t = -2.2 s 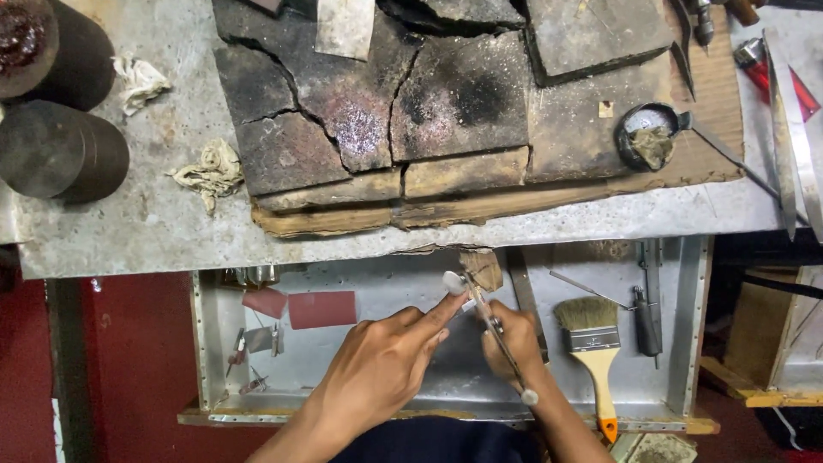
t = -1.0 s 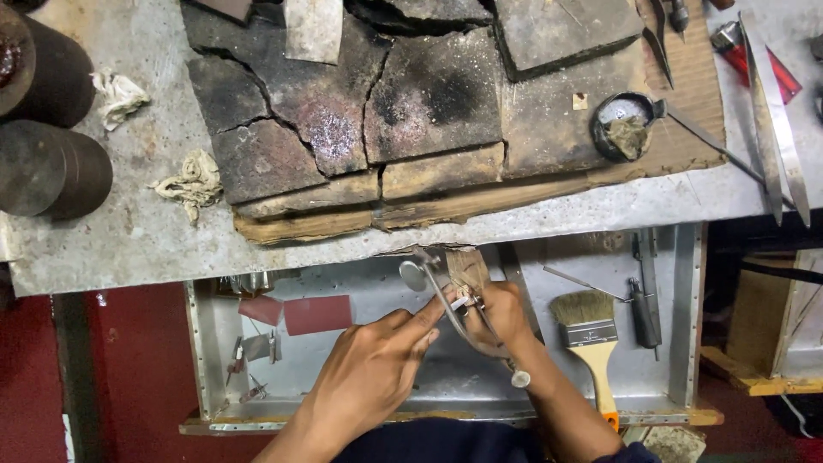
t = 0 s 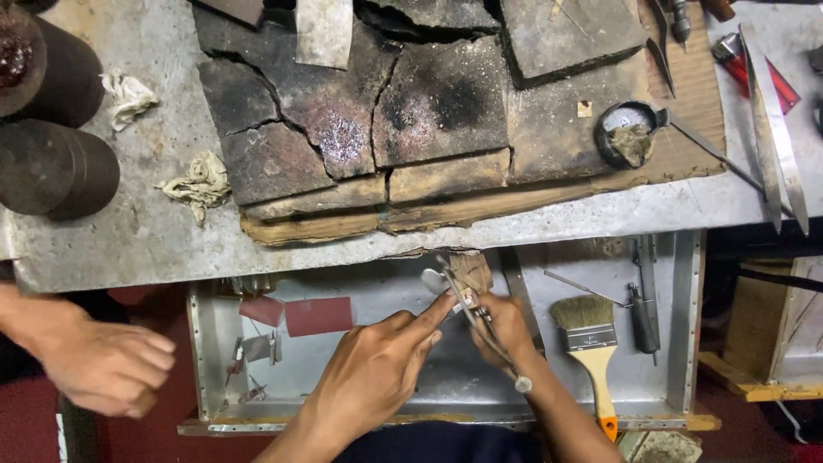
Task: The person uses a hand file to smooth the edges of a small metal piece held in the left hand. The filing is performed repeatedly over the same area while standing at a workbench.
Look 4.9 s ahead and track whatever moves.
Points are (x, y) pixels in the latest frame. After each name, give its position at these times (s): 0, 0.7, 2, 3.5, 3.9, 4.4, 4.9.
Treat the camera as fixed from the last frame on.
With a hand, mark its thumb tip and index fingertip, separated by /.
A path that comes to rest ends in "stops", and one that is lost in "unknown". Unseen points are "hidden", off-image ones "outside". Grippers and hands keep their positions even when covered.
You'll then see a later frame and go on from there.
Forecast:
jeweler's saw with metal frame: (477, 327) (479, 330) (482, 330) (541, 224) (523, 301) (538, 310) (513, 320)
small silver metal piece: (462, 306) (461, 307) (460, 307) (472, 289) (477, 308) stops
left hand: (428, 343)/(451, 294) (429, 343)/(452, 295) (430, 342)/(453, 294) (449, 316)/(469, 270) (449, 343)/(470, 296) (450, 337)/(473, 286) (448, 341)/(470, 292)
right hand: (475, 313)/(481, 328) (482, 317)/(486, 329) (485, 324)/(475, 328) (499, 247)/(499, 250) (486, 295)/(479, 301) (475, 285)/(463, 284) (496, 314)/(485, 317)

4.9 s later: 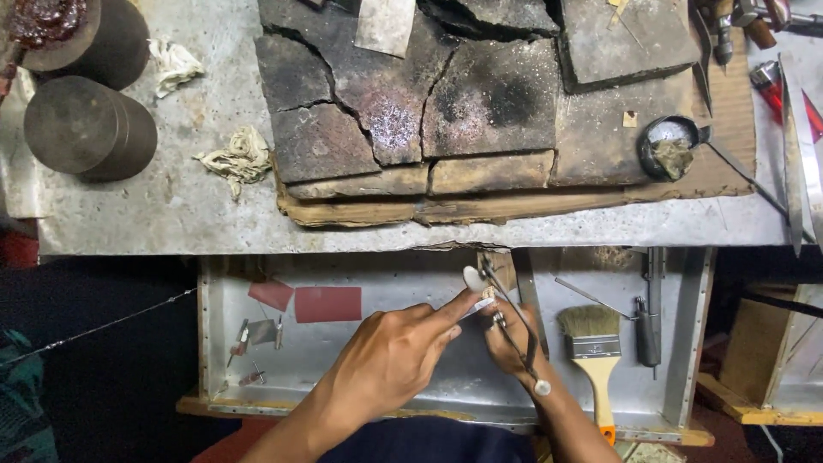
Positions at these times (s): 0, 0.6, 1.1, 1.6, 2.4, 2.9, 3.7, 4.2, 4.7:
jeweler's saw with metal frame: (512, 324) (494, 319) (487, 320) (499, 328) (683, 253) (670, 235) (533, 327) (524, 313) (508, 329)
right hand: (495, 317)/(484, 320) (491, 305)/(501, 323) (484, 312)/(488, 324) (497, 323)/(486, 326) (600, 271)/(568, 288) (595, 255)/(568, 282) (504, 308)/(503, 328) (478, 288)/(464, 284) (491, 315)/(483, 325)

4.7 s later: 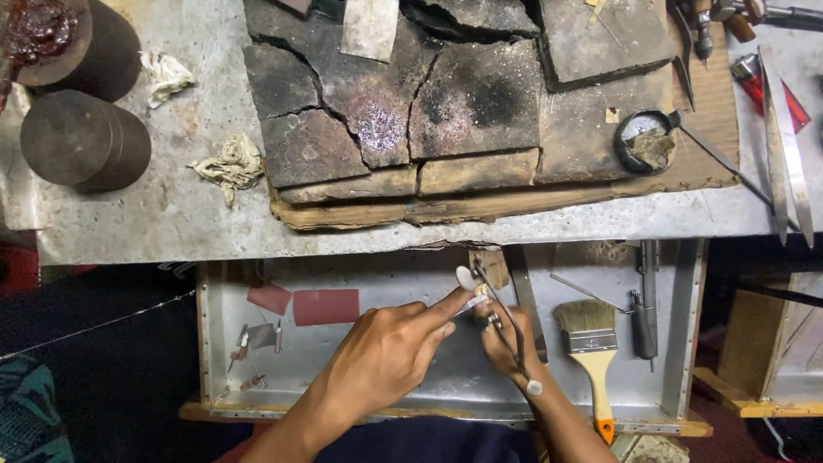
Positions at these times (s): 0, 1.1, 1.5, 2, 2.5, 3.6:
jeweler's saw with metal frame: (504, 327) (481, 320) (473, 318) (472, 320) (480, 322) (497, 342)
right hand: (487, 313)/(480, 323) (481, 311)/(493, 321) (487, 298)/(496, 314) (483, 301)/(488, 316) (475, 303)/(479, 316) (498, 334)/(484, 334)

